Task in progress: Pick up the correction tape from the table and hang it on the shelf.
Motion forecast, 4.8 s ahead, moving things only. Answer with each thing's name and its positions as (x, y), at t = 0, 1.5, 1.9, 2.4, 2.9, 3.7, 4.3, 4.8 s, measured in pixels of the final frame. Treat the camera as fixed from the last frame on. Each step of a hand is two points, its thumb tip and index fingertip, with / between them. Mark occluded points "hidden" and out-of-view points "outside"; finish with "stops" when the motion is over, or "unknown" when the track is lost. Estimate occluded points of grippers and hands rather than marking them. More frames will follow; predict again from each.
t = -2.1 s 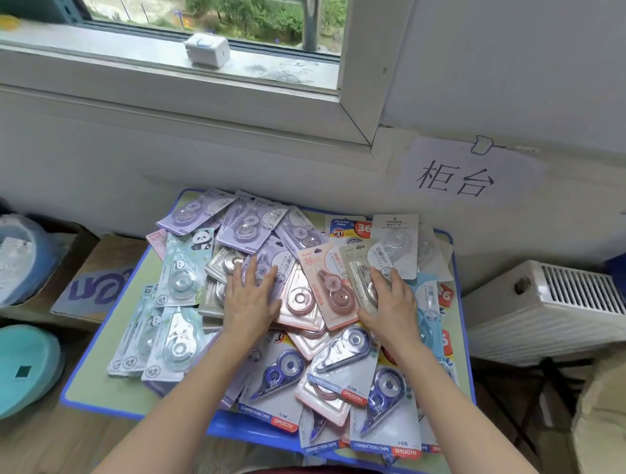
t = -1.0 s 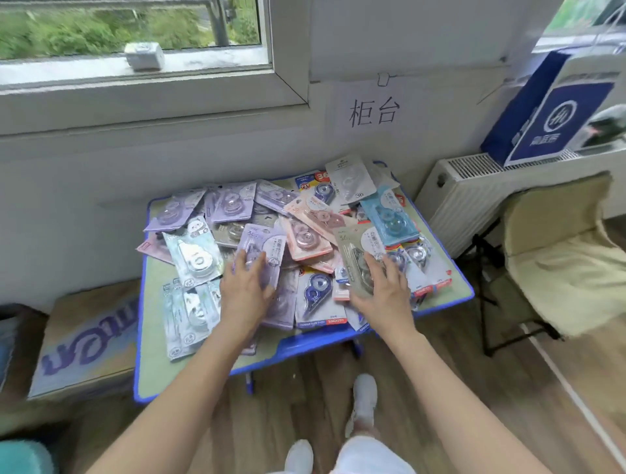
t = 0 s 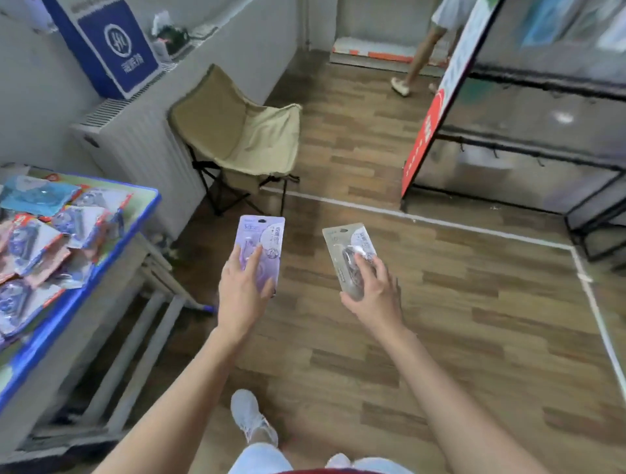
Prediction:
purple correction tape pack: (258, 253) outside outside (586, 46) (573, 32) (569, 29) (591, 33) outside
olive-grey correction tape pack: (352, 259) outside outside outside (617, 30) (596, 19) stops
left hand: (268, 287)/(261, 253) outside outside (579, 69)/(579, 45) (566, 54)/(567, 32) (561, 56)/(566, 31) (578, 62)/(588, 33) outside
right hand: (342, 293)/(356, 255) outside outside outside (595, 54)/outside (578, 43)/(605, 12) (609, 49)/(621, 33) outside

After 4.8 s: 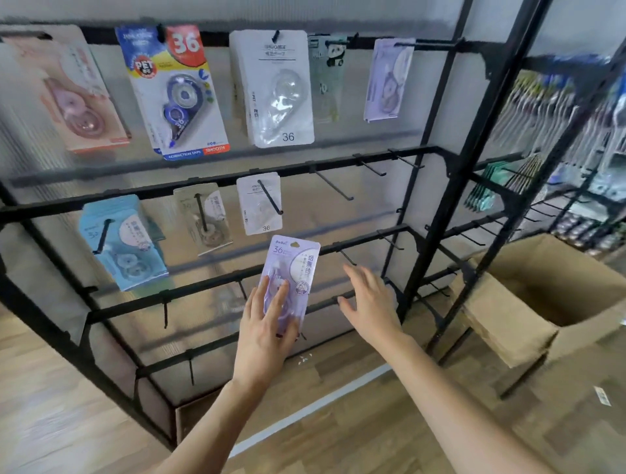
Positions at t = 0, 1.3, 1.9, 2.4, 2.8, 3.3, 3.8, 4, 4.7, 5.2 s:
purple correction tape pack: (289, 282) (428, 149) (438, 94) (393, 94) (377, 86) (373, 87) (373, 87) (373, 87) hidden hidden
left hand: (297, 315)/(287, 279) (392, 184)/(370, 163) (365, 177)/(350, 157) (359, 177)/(343, 157) (358, 175)/(339, 155) (358, 179)/(345, 156) (338, 279)/(318, 248) (316, 348)/(284, 319) unknown
right hand: (340, 294)/(346, 262) (449, 151)/(446, 142) (460, 96)/(460, 86) (412, 95)/(411, 101) (398, 85)/(402, 90) (412, 139)/(419, 117) (370, 249)/(365, 223) (347, 308)/(334, 276) outside unknown

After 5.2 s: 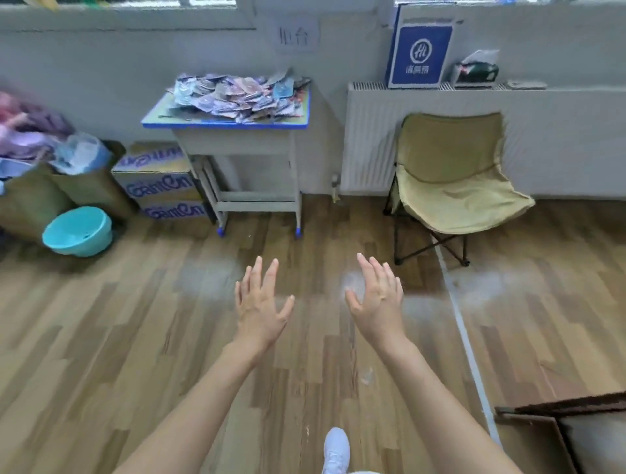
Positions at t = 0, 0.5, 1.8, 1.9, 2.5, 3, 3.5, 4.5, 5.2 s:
purple correction tape pack: hidden hidden (209, 53) (209, 53) (209, 59) (213, 69) (207, 61) (227, 77) (234, 114)
pink correction tape pack: hidden hidden (245, 75) (245, 75) (244, 80) (245, 82) (244, 74) (257, 92) (248, 152)
left hand: (289, 289)/(272, 254) (250, 214)/(232, 193) (220, 88)/(207, 78) (218, 84)/(207, 74) (220, 73)/(216, 66) (222, 82)/(221, 76) (215, 76)/(213, 68) (233, 96)/(236, 87) (234, 137)/(251, 134)
right hand: (349, 284)/(362, 249) (295, 201)/(300, 177) (247, 86)/(250, 74) (245, 85)/(248, 73) (238, 87)/(252, 81) (241, 86)/(253, 82) (240, 83)/(251, 73) (250, 102)/(266, 93) (234, 159)/(256, 159)

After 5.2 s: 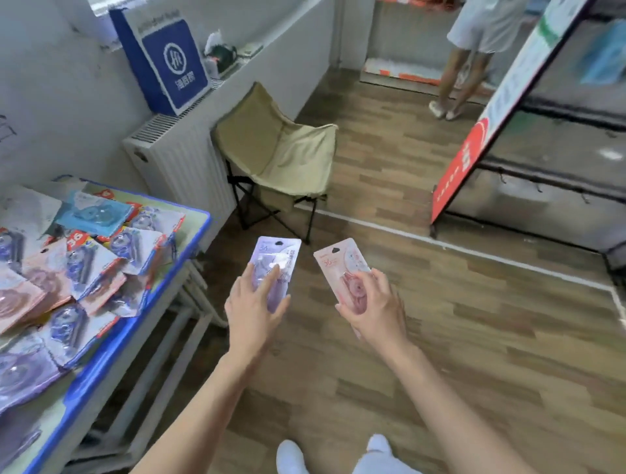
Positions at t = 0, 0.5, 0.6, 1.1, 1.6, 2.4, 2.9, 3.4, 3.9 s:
purple correction tape pack: (271, 273) (517, 303) (573, 315) outside outside outside outside outside outside
pink correction tape pack: (347, 279) (589, 348) outside outside outside outside outside outside outside
left hand: (292, 296)/(281, 271) (505, 328)/(504, 293) (555, 339)/(553, 304) outside outside outside outside outside outside
right hand: (336, 308)/(351, 274) (566, 366)/(589, 340) (623, 383)/outside outside outside outside outside outside outside

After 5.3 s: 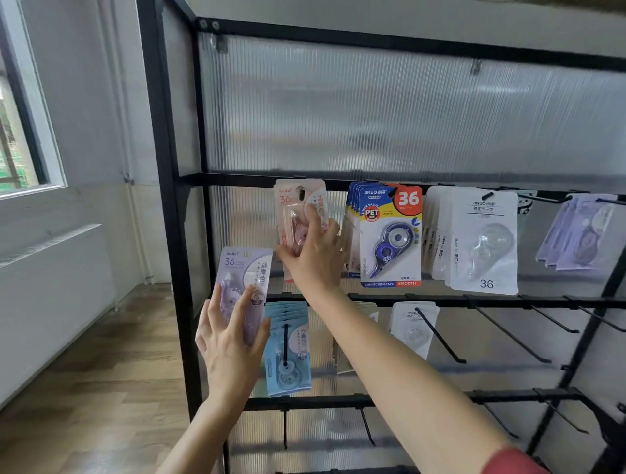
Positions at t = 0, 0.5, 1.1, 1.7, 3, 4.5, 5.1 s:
purple correction tape pack: (241, 295) (240, 299) (351, 306) (623, 310) (597, 230) hidden hidden
left hand: (270, 317)/(253, 286) (270, 324)/(251, 293) (383, 344)/(359, 303) outside (612, 264)/(608, 227) outside unknown
right hand: (278, 243)/(311, 203) (303, 250)/(311, 202) (422, 303)/(412, 269) (623, 348)/(622, 313) outside outside unknown

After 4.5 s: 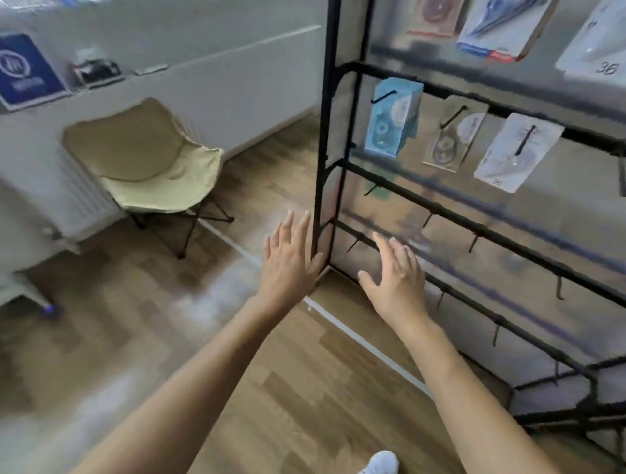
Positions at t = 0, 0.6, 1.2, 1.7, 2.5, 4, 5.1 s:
left hand: (319, 248)/(304, 206) outside outside outside outside outside outside
right hand: (361, 267)/(378, 230) (28, 330)/(32, 285) outside outside outside outside outside

